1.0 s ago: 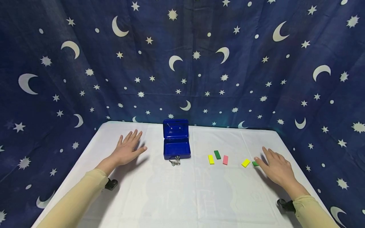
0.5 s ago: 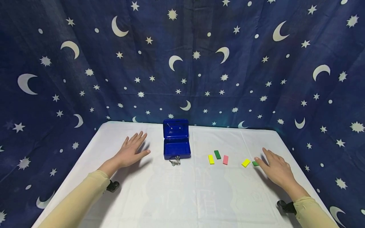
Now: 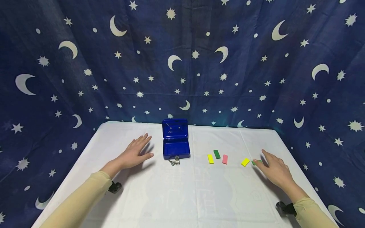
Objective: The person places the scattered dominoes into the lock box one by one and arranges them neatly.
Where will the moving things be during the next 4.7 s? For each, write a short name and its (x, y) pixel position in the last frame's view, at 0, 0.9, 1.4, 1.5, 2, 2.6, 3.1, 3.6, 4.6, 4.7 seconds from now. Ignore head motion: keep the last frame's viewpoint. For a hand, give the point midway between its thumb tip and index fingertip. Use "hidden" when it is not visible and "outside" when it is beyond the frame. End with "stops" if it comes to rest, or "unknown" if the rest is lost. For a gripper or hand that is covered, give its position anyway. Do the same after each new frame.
left hand: (152, 145) (164, 150) stops
right hand: (262, 156) (265, 162) (265, 164) (265, 164) (264, 166) (261, 166) (261, 165) (260, 162) stops

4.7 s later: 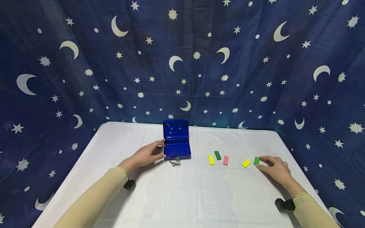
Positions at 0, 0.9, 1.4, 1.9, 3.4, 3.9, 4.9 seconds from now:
light green domino: (257, 161) (257, 161) (256, 161) (257, 161) (208, 144) (189, 143) (170, 146)
right hand: (261, 163) (261, 163) (261, 163) (261, 164) (210, 146) (191, 145) (172, 148)

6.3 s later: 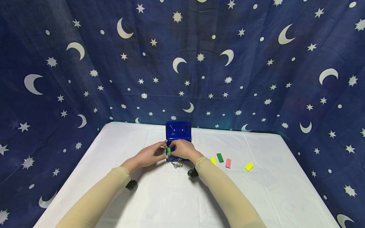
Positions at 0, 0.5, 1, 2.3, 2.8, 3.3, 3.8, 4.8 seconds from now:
right hand: (170, 152) (170, 152) (173, 150) (202, 146) (220, 149) (235, 156) (244, 161) (254, 169)

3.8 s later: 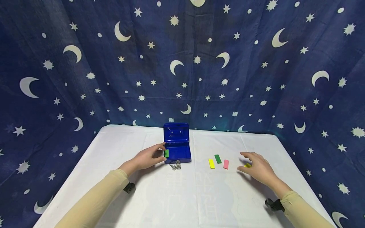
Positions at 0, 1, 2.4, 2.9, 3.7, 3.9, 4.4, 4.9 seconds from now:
right hand: (241, 161) (251, 169) stops

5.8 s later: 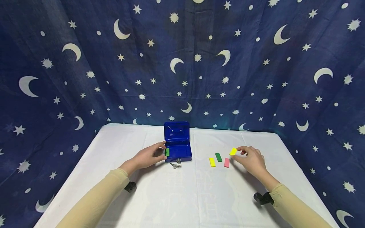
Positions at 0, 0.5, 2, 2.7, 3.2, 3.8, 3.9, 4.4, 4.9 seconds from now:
yellow domino: (233, 151) (215, 145) (176, 145) (171, 149) stops
right hand: (237, 154) (217, 148) (178, 146) (173, 150) (174, 152) stops

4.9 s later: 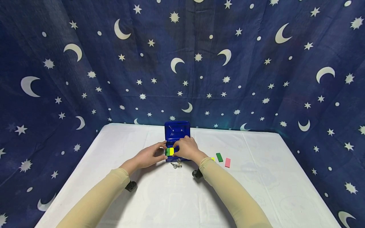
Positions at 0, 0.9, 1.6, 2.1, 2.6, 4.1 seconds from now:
right hand: (174, 153) (174, 152) (188, 150) (207, 150) (224, 152) (231, 165)

